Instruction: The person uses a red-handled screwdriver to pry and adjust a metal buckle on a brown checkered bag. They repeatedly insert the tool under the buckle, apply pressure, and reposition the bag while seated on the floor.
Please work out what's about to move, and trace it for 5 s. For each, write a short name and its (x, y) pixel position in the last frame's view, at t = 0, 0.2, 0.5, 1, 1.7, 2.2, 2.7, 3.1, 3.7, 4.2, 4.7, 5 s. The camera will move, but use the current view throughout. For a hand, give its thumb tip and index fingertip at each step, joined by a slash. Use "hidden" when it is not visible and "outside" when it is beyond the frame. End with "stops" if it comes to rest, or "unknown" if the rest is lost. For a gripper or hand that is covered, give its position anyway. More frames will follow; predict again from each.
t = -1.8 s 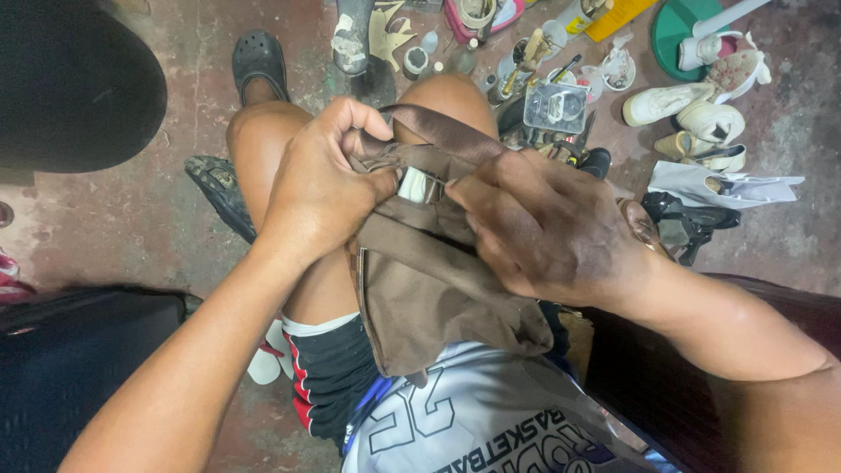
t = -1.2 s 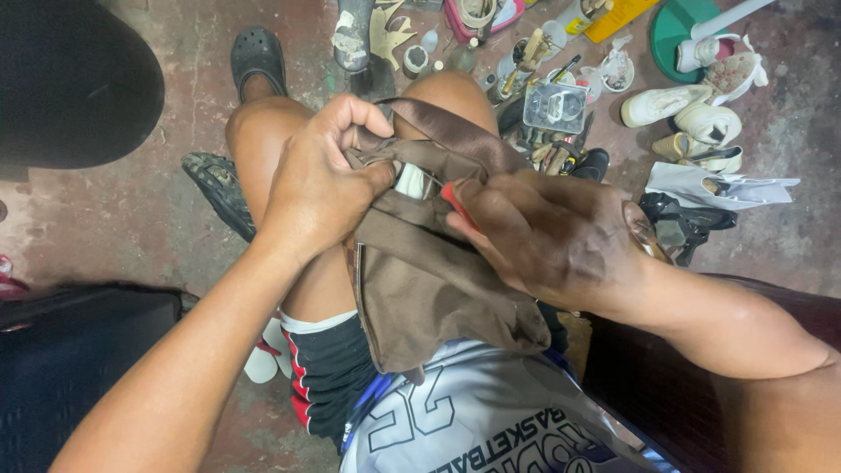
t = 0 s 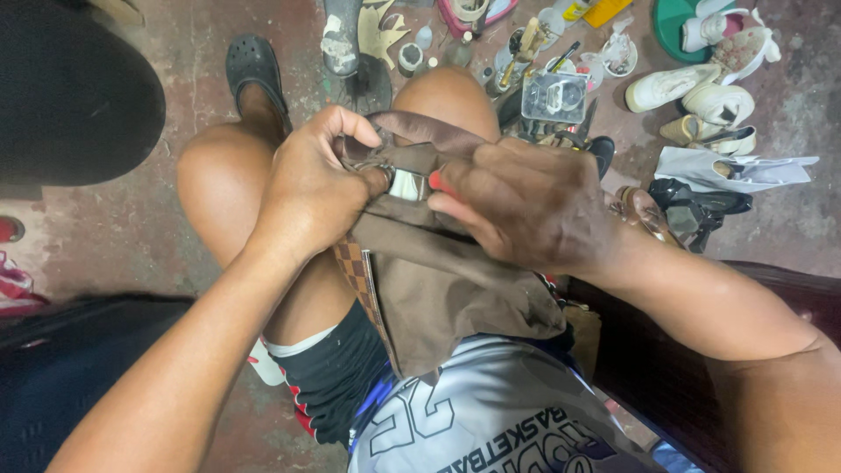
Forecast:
right hand: (435, 213)/(442, 171) (447, 213)/(459, 173) (434, 221)/(462, 177) (454, 204)/(442, 159) (437, 215)/(432, 163) (458, 212)/(447, 169) (451, 206)/(445, 172) (448, 223)/(442, 173) (444, 217)/(460, 183) (435, 218)/(470, 184) (453, 213)/(460, 165) (421, 202)/(455, 181)

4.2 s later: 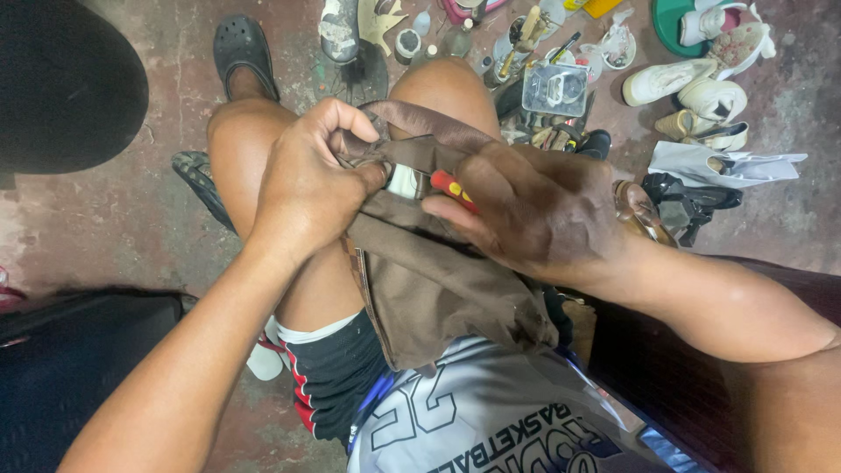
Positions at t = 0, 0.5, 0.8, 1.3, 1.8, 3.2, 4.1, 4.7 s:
red-handled screwdriver: (452, 188) (452, 177) (447, 182) (442, 179) (437, 181) (444, 179) (452, 178) (444, 177)
right hand: (442, 216)/(480, 181) (462, 211)/(471, 161) (429, 199)/(466, 178) (453, 213)/(449, 160) (459, 195)/(436, 162) (435, 206)/(455, 173) (447, 207)/(434, 129) (449, 202)/(422, 135)

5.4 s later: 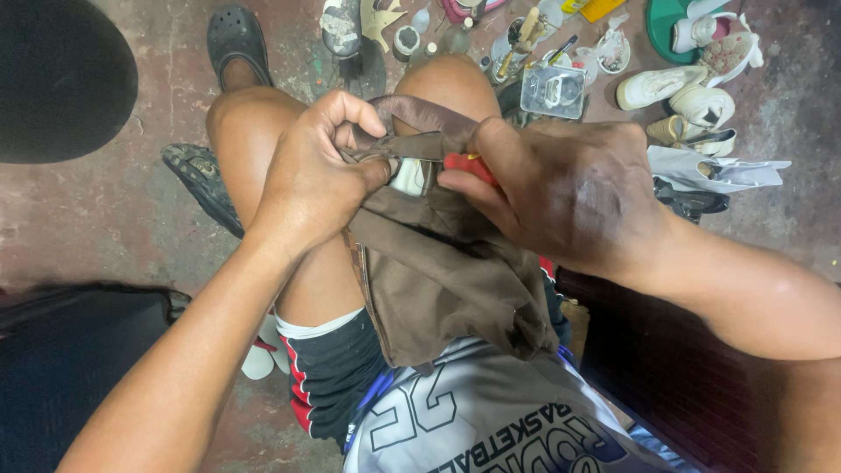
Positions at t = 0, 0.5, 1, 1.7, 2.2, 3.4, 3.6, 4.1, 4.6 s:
brown checkered bag: (431, 255) (436, 252) (437, 254) (442, 253) (440, 253) (440, 252) (438, 251) (441, 252) (450, 270)
red-handled screwdriver: (464, 164) (470, 158) (484, 171) (489, 162) (489, 169) (504, 172) (498, 171) (482, 168) (532, 126)
left hand: (392, 165)/(381, 131) (387, 166)/(379, 128) (397, 164)/(393, 127) (401, 160)/(397, 122) (401, 158)/(395, 123) (401, 158)/(389, 129) (399, 157)/(389, 134) (397, 154)/(381, 129) (393, 180)/(384, 148)
right hand: (459, 182)/(495, 151) (464, 178)/(484, 134) (500, 205)/(494, 153) (494, 196)/(509, 143) (477, 202)/(528, 163) (509, 209)/(492, 172) (523, 207)/(490, 151) (494, 204)/(503, 160) (511, 141)/(494, 125)

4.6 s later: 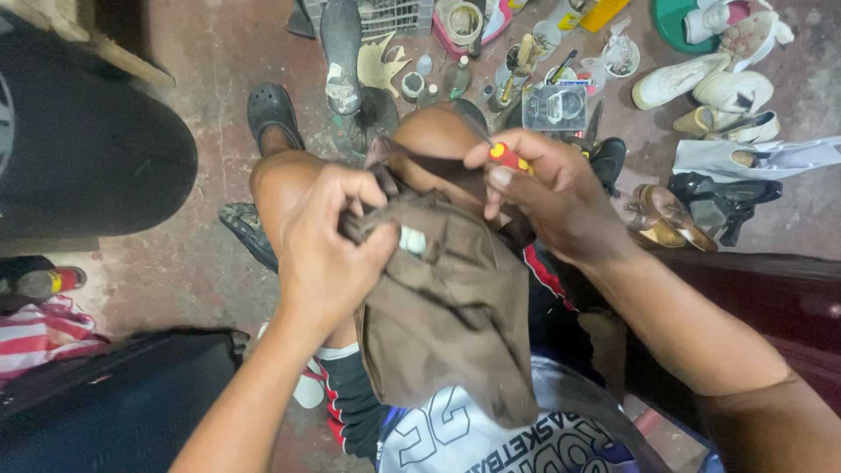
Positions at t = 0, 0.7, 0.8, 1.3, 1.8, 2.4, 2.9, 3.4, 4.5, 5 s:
brown checkered bag: (440, 296) (397, 246) (398, 247) (397, 240) (394, 238) (411, 243) (411, 222) (402, 221) (413, 172) (385, 162)
red-handled screwdriver: (505, 156) (544, 309) (539, 329) (525, 284) (518, 295) (500, 267) (513, 257) (506, 252) (487, 232) (484, 228)
left hand: (383, 221)/(369, 196) (437, 375)/(472, 395) (439, 360)/(457, 351) (436, 349)/(439, 353) (435, 322)/(428, 337) (440, 332)/(453, 341) (454, 313)/(449, 327) (387, 376)/(395, 352) (396, 242)/(403, 231) (387, 247)/(389, 226)
right hand: (486, 173)/(471, 160) (497, 336)/(471, 277) (489, 338)/(468, 283) (466, 326)/(462, 286) (463, 308)/(484, 296) (458, 286)/(470, 288) (459, 273)/(474, 282) (454, 260)/(461, 261) (436, 225)/(445, 234) (434, 219)/(430, 223)

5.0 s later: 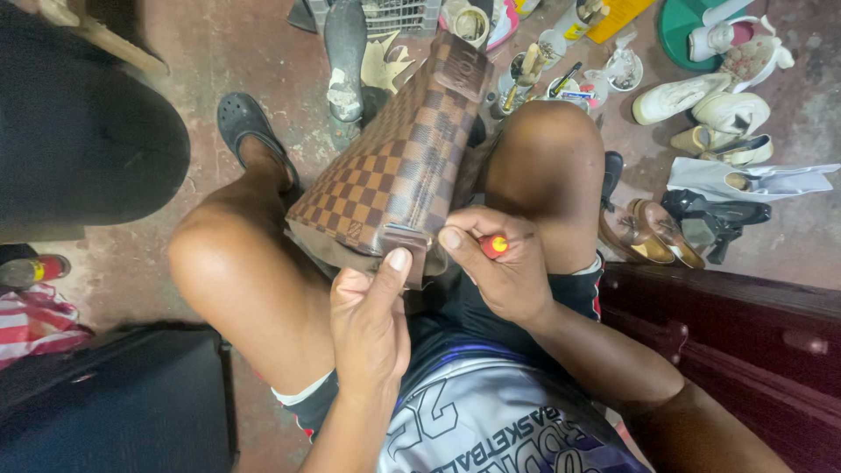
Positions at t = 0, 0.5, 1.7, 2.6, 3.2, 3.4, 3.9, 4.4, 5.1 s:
brown checkered bag: (398, 173) (377, 238) (400, 276) (448, 355) (477, 332) (473, 319) (463, 308) stops
red-handled screwdriver: (495, 244) (506, 259) (462, 263) (412, 191) (426, 157) (432, 144) (535, 253) (503, 246) (507, 232)
left hand: (397, 260)/(399, 238) (402, 372)/(415, 340) (396, 297)/(370, 243) (372, 261)/(362, 229) (395, 241)/(380, 213) (410, 212)/(400, 199) (418, 207)/(404, 196) (416, 207)/(386, 197) (423, 205)/(403, 204)
right hand: (445, 234)/(441, 236) (451, 278)/(444, 258) (429, 311)/(440, 236) (396, 256)/(382, 175) (437, 235)/(415, 175) (439, 218)/(408, 159) (548, 278)/(543, 231) (506, 263)/(508, 232) (513, 242)/(523, 220)

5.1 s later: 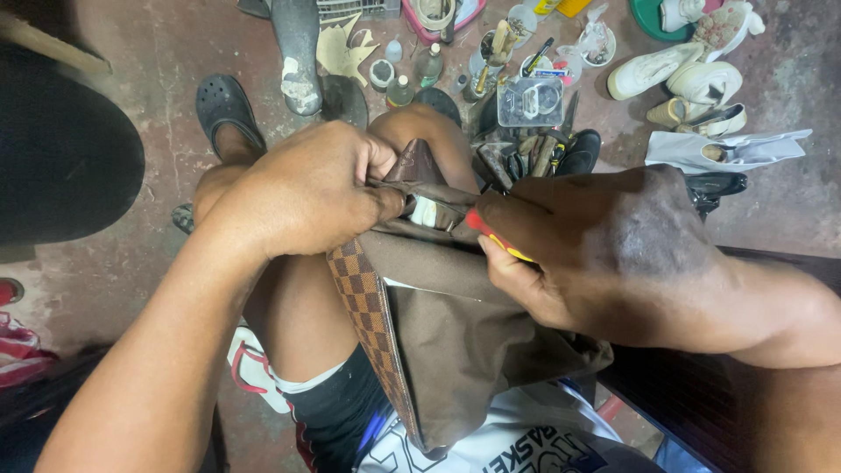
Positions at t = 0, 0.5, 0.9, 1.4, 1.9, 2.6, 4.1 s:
red-handled screwdriver: (486, 230) (488, 224) (483, 227) (473, 222) (462, 216) (453, 231) (462, 235)
left hand: (400, 206)/(379, 206) (404, 207)/(391, 205) (403, 205)/(395, 203) (402, 204)/(390, 204) (401, 204)/(399, 202) (402, 206)/(390, 209) (404, 209)/(398, 218)
right hand: (493, 239)/(502, 216) (494, 238)/(500, 212) (486, 240)/(503, 219) (504, 251)/(496, 228) (485, 243)/(484, 216) (469, 241)/(454, 203) (457, 248)/(445, 204)

